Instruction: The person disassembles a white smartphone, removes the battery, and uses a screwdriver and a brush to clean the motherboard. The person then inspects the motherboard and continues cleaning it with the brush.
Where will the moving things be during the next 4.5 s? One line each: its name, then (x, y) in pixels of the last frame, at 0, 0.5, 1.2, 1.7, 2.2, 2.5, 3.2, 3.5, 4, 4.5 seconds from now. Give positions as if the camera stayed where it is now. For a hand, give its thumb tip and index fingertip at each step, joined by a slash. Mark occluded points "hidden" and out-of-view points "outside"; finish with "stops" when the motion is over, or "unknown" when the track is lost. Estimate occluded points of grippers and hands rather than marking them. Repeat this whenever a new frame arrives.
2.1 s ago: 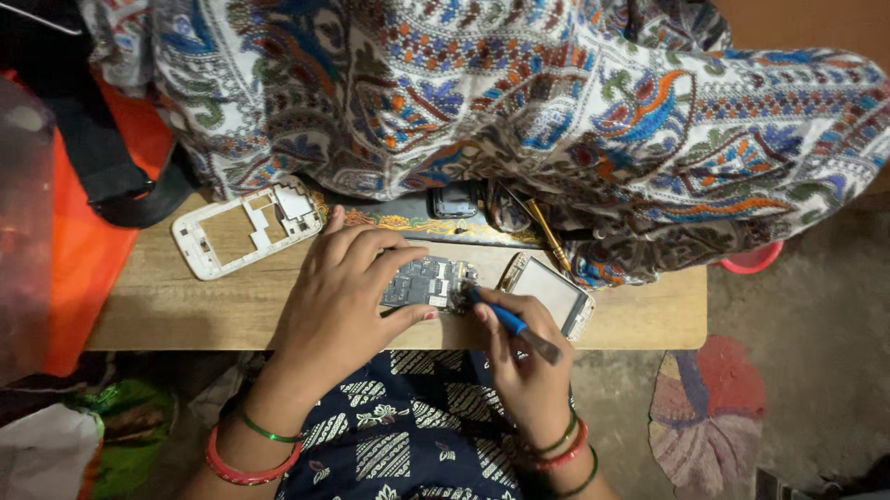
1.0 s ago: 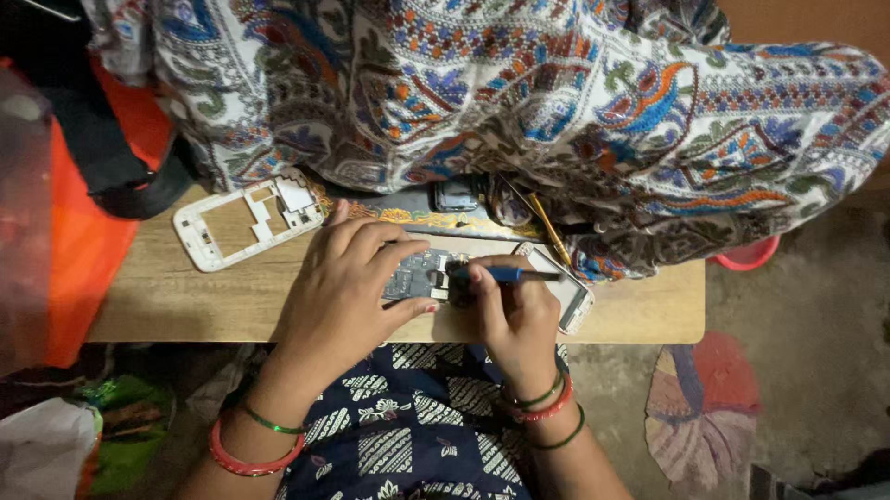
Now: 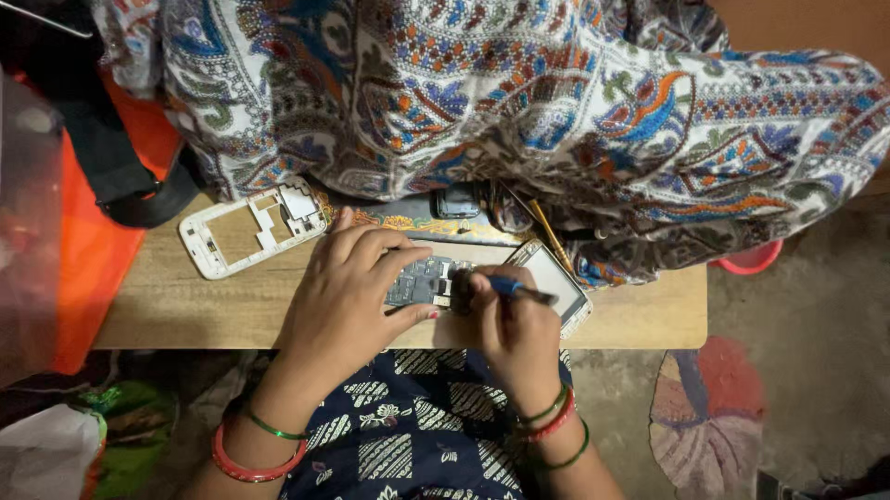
blue-handled brush: (506, 286) (505, 300) (505, 308) (505, 296) (511, 296) (510, 301) (532, 302) (508, 308) (440, 322) (432, 287)
left hand: (431, 314)/(422, 251) (434, 316)/(423, 250) (434, 315)/(423, 249) (433, 317)/(424, 251) (399, 314)/(391, 245) (391, 314)/(392, 249) (391, 315)/(388, 252) (392, 314)/(387, 250) (387, 312)/(387, 249) (385, 317)/(387, 252)
right hand: (481, 281)/(479, 281) (479, 290)/(482, 280) (481, 291)/(485, 282) (479, 293)/(479, 289) (481, 288)/(483, 283) (484, 290)/(482, 290) (511, 304)/(502, 282) (477, 310)/(470, 295) (426, 318)/(412, 298) (417, 297)/(408, 277)

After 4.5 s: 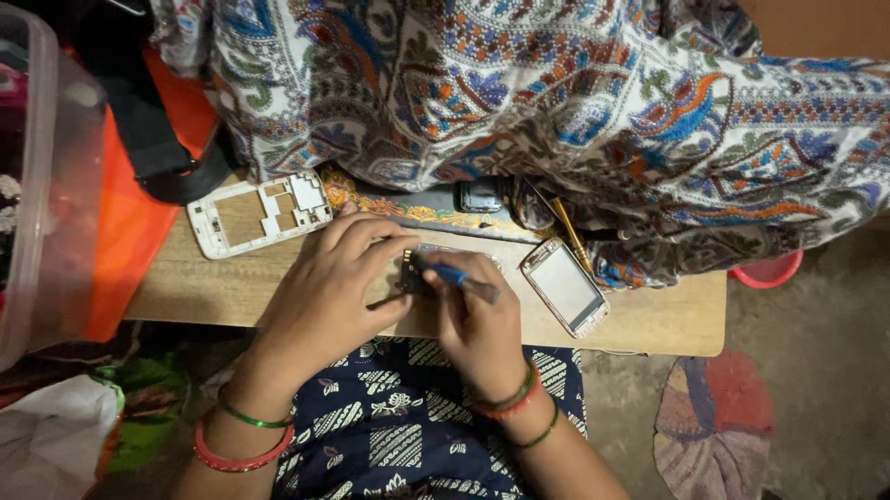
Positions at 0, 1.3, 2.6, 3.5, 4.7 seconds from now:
blue-handled brush: (455, 276) (445, 278) (467, 275) (461, 276) (598, 263)
right hand: (439, 285)/(432, 265) (428, 277)/(421, 259) (453, 287)/(450, 272) (453, 295)/(438, 272) (597, 264)/(582, 257)

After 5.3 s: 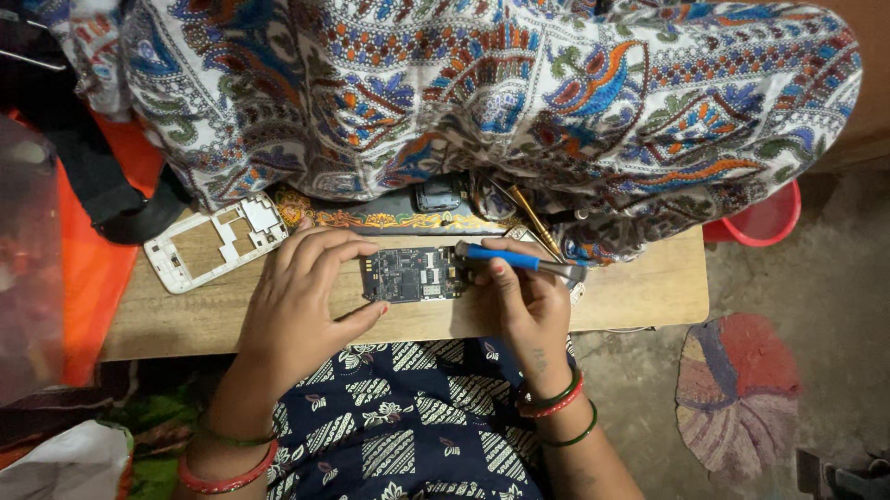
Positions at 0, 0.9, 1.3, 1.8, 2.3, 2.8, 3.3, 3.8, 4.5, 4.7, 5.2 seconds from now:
blue-handled brush: (519, 260) (533, 250) (488, 269) (502, 262) (530, 314) (492, 351) (518, 331) (486, 335) (496, 324) (496, 322) (489, 300)
left hand: (382, 306)/(365, 246) (383, 304)/(362, 247) (382, 309)/(365, 249) (384, 309)/(369, 253) (386, 311)/(371, 252) (386, 312)/(372, 248) stops
right hand: (495, 262)/(488, 245) (521, 254)/(517, 263) (481, 290)/(495, 285) (497, 281)/(488, 283) (508, 311)/(519, 302) (466, 342)/(480, 331) (499, 322)/(512, 313) (468, 329)/(479, 315) (476, 324)/(485, 307) (470, 317)/(479, 311) (464, 300)/(471, 299)

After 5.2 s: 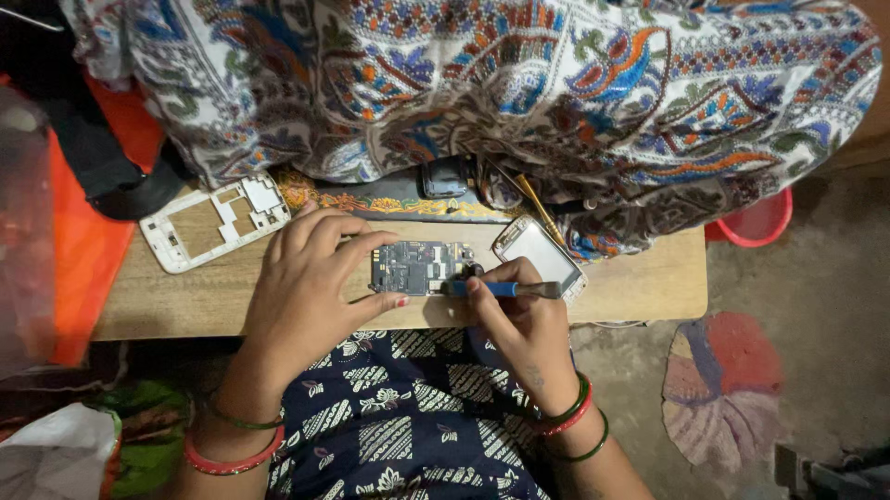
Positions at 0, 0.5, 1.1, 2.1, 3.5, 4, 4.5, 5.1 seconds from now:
blue-handled brush: (501, 289) (480, 282) (471, 268) (470, 255) (432, 287) (511, 256) (485, 247) (494, 247)
right hand: (476, 288)/(482, 287) (449, 283)/(462, 279) (437, 267)/(453, 269) (441, 258)/(457, 261) (407, 291)/(421, 277) (484, 261)/(496, 259) (482, 264)/(513, 264) (548, 216)/(557, 213)

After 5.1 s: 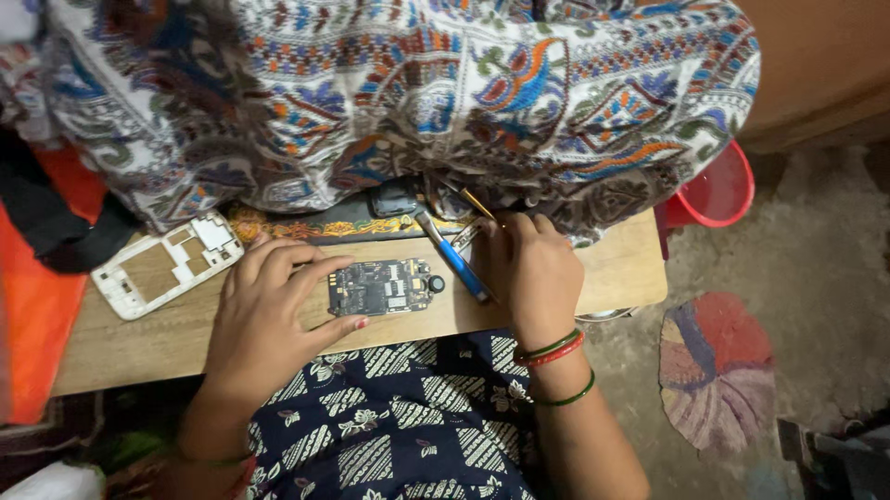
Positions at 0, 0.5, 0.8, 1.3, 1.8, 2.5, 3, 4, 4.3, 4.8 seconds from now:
gold screwdriver: (484, 210) (508, 208) (540, 328) (461, 337) (424, 329) stops
right hand: (495, 225)/(504, 221) (513, 236)/(524, 235) (502, 289)/(519, 292) (426, 323)/(424, 311) (394, 325)/(401, 317) stops

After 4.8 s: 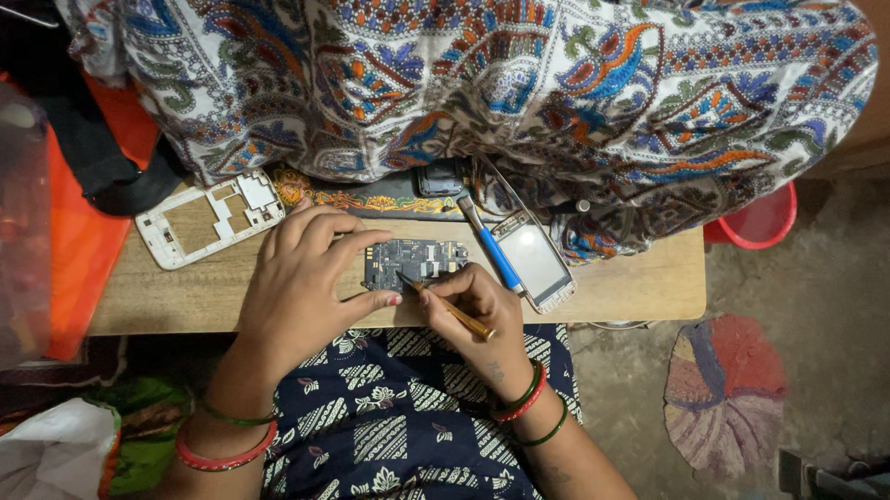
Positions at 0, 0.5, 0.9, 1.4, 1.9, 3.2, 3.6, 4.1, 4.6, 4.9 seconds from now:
left hand: (394, 303)/(383, 232) (393, 303)/(382, 233) (393, 303)/(382, 231) (393, 302)/(382, 233) (392, 304)/(381, 233) (374, 299)/(379, 233) stops
right hand: (426, 301)/(436, 296) (424, 303)/(432, 300) (428, 299)/(438, 294) (425, 300)/(434, 299) (423, 302)/(432, 301) (427, 307)/(430, 293) (413, 312)/(426, 305) stops

